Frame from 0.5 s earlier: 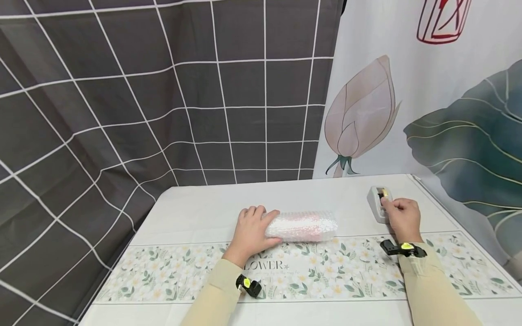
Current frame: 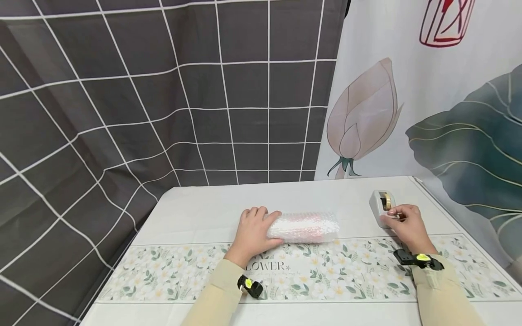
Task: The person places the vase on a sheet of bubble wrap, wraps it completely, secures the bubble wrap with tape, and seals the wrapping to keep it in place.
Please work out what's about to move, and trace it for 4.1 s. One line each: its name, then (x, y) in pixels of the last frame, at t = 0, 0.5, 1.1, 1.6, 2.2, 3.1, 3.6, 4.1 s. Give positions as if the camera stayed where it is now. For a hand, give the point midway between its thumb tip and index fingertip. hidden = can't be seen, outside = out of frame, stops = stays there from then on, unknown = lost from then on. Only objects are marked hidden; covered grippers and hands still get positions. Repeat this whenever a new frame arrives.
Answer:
right hand: (391, 218) (393, 215) (403, 217) (404, 225) (405, 225) (309, 236) (295, 248) (295, 248)

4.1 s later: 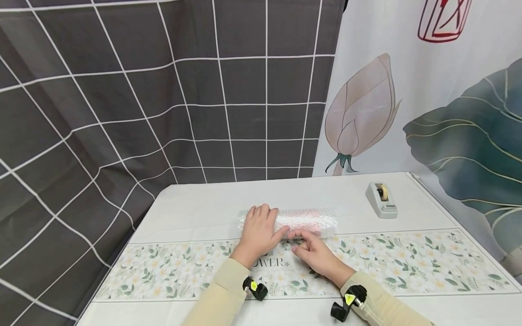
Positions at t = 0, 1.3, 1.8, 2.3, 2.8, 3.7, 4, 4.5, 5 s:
pink vase in bubble wrap: (288, 223) (288, 223) (288, 223) (288, 223) (288, 223) (285, 216) (280, 213) (289, 210) (290, 205)
left hand: (285, 220) (286, 224) (286, 224) (286, 224) (282, 216) (273, 210) (272, 208) (282, 211) (289, 214)
right hand: (294, 245) (295, 257) (293, 244) (293, 245) (298, 245) (296, 230) (294, 223) (302, 210) (304, 204)

